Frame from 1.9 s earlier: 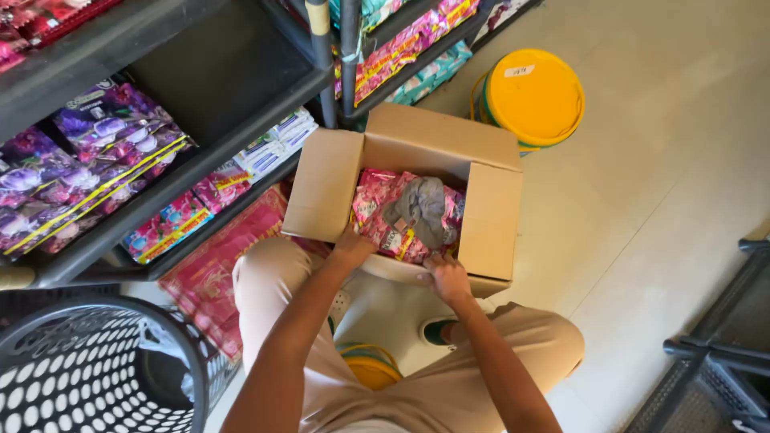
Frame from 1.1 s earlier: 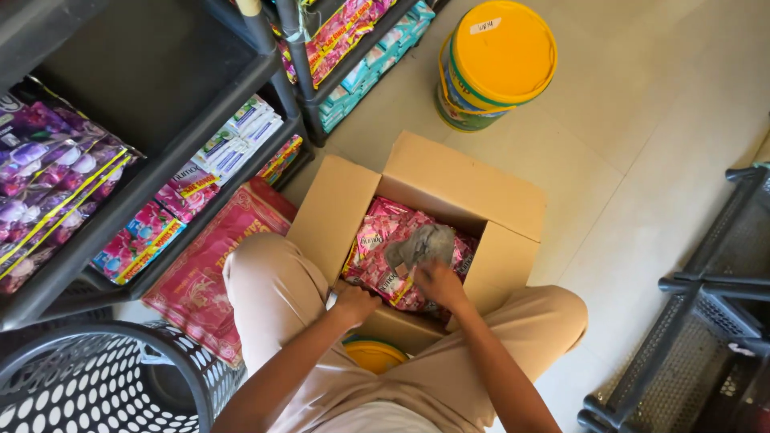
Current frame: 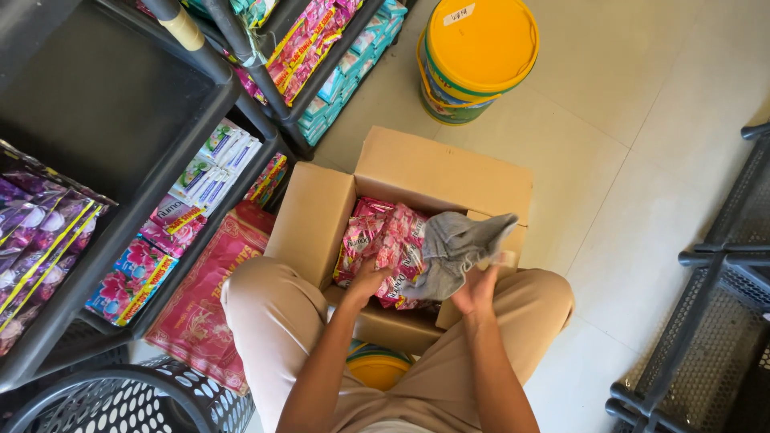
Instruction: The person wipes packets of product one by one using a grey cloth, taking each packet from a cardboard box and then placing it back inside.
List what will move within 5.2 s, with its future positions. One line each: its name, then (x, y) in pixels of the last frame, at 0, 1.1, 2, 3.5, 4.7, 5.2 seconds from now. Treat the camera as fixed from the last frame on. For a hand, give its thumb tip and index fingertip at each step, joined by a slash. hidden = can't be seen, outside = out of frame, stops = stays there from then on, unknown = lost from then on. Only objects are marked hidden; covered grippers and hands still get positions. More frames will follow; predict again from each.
grey cloth: (455, 250) (439, 333) (550, 427) outside hidden hidden
strip of pink Downy sachets: (395, 250) outside (435, 378) outside (360, 425) (367, 366)
left hand: (392, 269)/(394, 260) (372, 335)/(372, 304) (376, 285)/(398, 281) (335, 313)/(369, 298) (351, 298)/(381, 280) (361, 274)/(376, 264)
right hand: (497, 251)/(456, 236) (446, 269)/(428, 258) (530, 249)/(504, 233) (456, 275)/(448, 260) (387, 280)/(389, 262) (388, 299)/(414, 261)

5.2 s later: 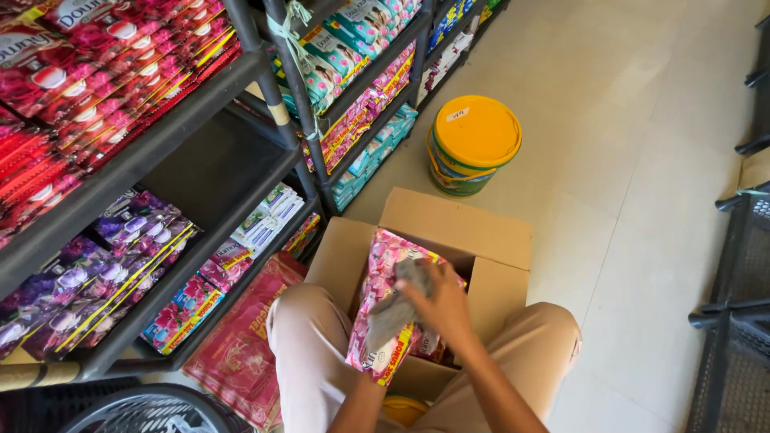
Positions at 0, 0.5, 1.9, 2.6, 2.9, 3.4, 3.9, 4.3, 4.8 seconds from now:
grey cloth: (397, 303) (489, 254) (363, 311) (426, 280) (408, 283) (444, 288) (427, 292) (414, 280) (380, 289)
strip of pink Downy sachets: (387, 303) (384, 296) (397, 291) (377, 273) (399, 285) (395, 315) (400, 304) (388, 319) (375, 312)
left hand: (376, 300)/(389, 290) (367, 299)/(380, 288) (376, 316)/(387, 305) (390, 317)/(402, 311) (389, 313)/(397, 310) (378, 358)/(379, 355) (417, 313)/(389, 277) (380, 289)/(392, 285) (363, 302)/(377, 295)
right hand: (400, 290)/(420, 264) (472, 243)/(471, 227) (351, 321)/(354, 302) (445, 254)/(439, 257) (409, 282)/(419, 263) (434, 262)/(432, 256) (413, 267)/(415, 260) (415, 246)/(412, 230) (380, 286)/(385, 274)

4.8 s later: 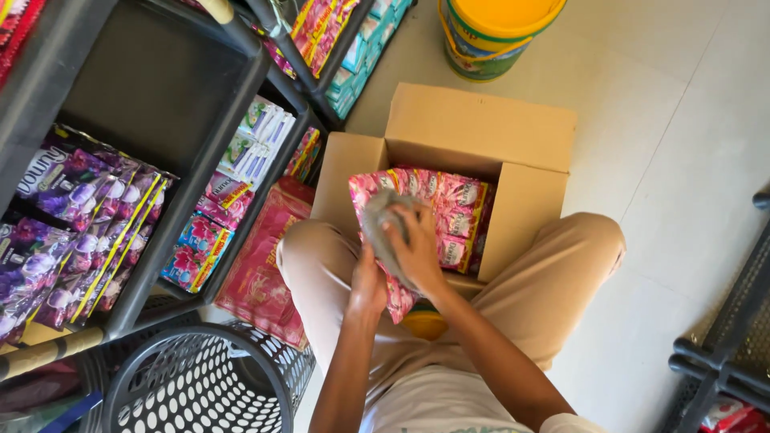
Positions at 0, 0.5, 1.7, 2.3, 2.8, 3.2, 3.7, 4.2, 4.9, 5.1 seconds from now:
grey cloth: (386, 229) (405, 236) (405, 225) (380, 241) (371, 235) (381, 230) (388, 260) (400, 262) (404, 259) (405, 255)
strip of pink Downy sachets: (385, 247) (389, 249) (396, 262) (386, 266) (393, 270) (394, 272) (389, 266) (396, 268) (401, 272) (402, 270)
left hand: (370, 238)/(386, 226) (368, 238)/(393, 225) (369, 257)/(387, 242) (348, 239)/(381, 233) (360, 246)/(386, 234) (360, 247)/(383, 234) (358, 244)/(384, 233) (365, 246)/(393, 234) (375, 250)/(390, 236) (372, 250)/(383, 242)
right hand: (386, 226)/(391, 210) (406, 218)/(413, 211) (401, 205)/(406, 200) (366, 245)/(376, 235) (361, 234)/(374, 226) (374, 228)/(381, 219) (380, 258)/(390, 245) (390, 251)/(400, 240) (394, 247)/(401, 238) (397, 241)/(405, 232)

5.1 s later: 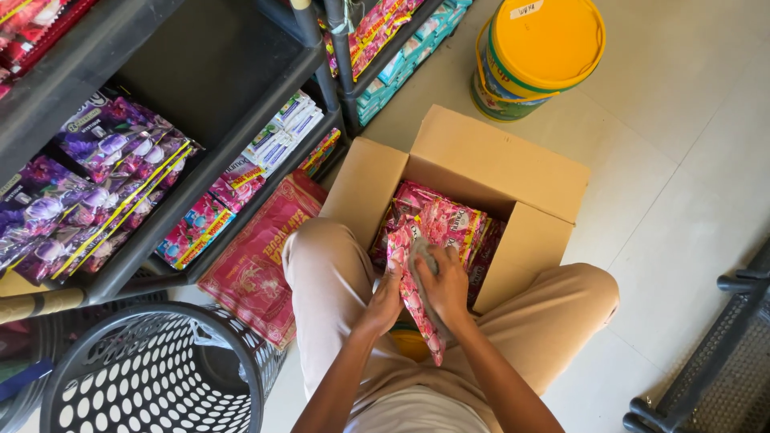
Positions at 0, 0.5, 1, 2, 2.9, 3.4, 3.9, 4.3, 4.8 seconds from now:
grey cloth: (423, 274) (435, 280) (436, 277) (406, 290) (416, 282) (424, 273) (436, 263) (455, 312) (487, 283)
strip of pink Downy sachets: (413, 289) (419, 292) (417, 287) (399, 251) (397, 244) (395, 254) (401, 257) (431, 254) (448, 235)
left hand: (391, 263)/(397, 256) (398, 267)/(409, 258) (392, 267)/(407, 258) (388, 266)/(414, 264) (394, 269)/(420, 263) (397, 274)/(419, 267) (397, 280)/(409, 272) (426, 282)/(425, 270) (418, 266)/(406, 239)
right hand: (418, 259)/(427, 252) (430, 257)/(438, 252) (436, 252)/(441, 249) (401, 286)/(411, 274) (410, 262)/(418, 255) (424, 251)/(430, 245) (433, 233)/(439, 220) (450, 272)/(445, 263) (493, 246)/(488, 250)

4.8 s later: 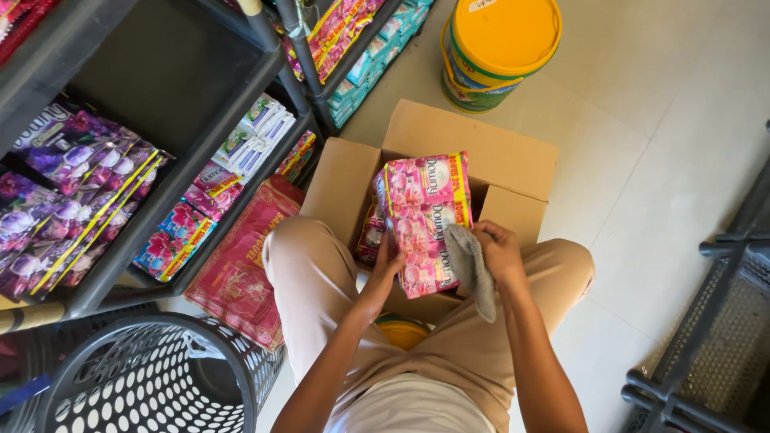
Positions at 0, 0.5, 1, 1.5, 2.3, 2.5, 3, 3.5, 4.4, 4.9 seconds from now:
open cardboard box: (426, 213) (426, 213) (423, 210) (429, 201) (442, 188) (442, 188) (447, 184) (453, 180) (431, 205) (434, 198)
grey cloth: (470, 267) (501, 258) (499, 258) (500, 241) (506, 199) (497, 200) (491, 203) (450, 232) (480, 252) (433, 278)
strip of pink Downy sachets: (428, 224) (483, 217) (479, 217) (484, 203) (484, 186) (473, 189) (486, 167) (455, 175) (450, 206) (436, 219)
left hand: (401, 256)/(389, 232) (403, 293)/(406, 295) (358, 264)/(354, 279) (373, 276)/(359, 274) (377, 240)/(372, 221) (407, 224)/(406, 201) (425, 225)/(420, 216) (415, 252)/(419, 241) (411, 310)/(406, 304) (392, 271)/(396, 269)
right hand: (473, 231)/(468, 235) (510, 220)/(505, 221) (508, 223)/(501, 223) (513, 206)/(506, 207) (510, 165)/(507, 164) (501, 166)/(497, 169) (498, 167)/(496, 163) (455, 206)/(452, 204) (483, 223)/(480, 220) (431, 263)/(432, 256)

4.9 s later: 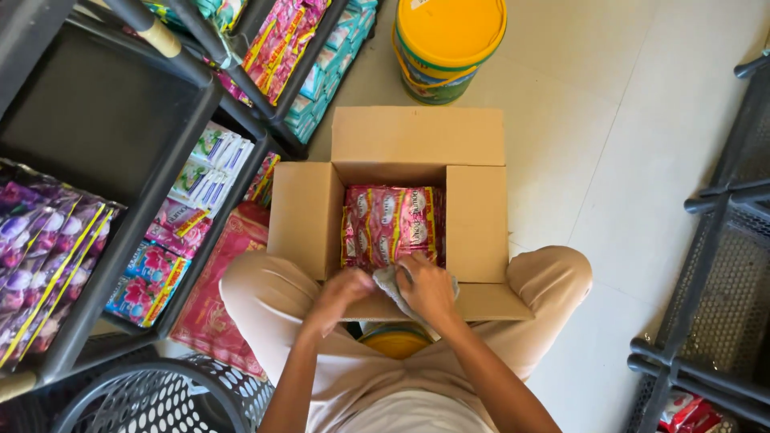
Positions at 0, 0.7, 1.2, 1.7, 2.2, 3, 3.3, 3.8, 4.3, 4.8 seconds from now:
grey cloth: (403, 286) (412, 216) (356, 238) (360, 227) (365, 243) (399, 232) (382, 239) (394, 235) (386, 254) (370, 251)
strip of pink Downy sachets: (397, 226) (384, 236) (371, 250) (381, 245) (379, 244) (380, 250) (376, 241) (370, 245) (352, 242) (361, 243)
left hand: (364, 284)/(371, 279) (361, 226)/(369, 225) (353, 235)/(371, 227) (351, 243)/(377, 232) (343, 245)/(367, 232) (372, 250)/(372, 226) (371, 243)/(386, 236) (364, 244)/(391, 236) (348, 248)/(379, 237) (355, 256)/(385, 250)
right hand: (398, 271)/(399, 264) (424, 186)/(417, 189) (359, 232)/(368, 219) (357, 233)/(371, 217) (363, 251)/(378, 232) (397, 226)/(411, 220) (379, 236)/(390, 231) (394, 234)/(407, 225) (390, 259)/(402, 243) (368, 261)/(378, 240)

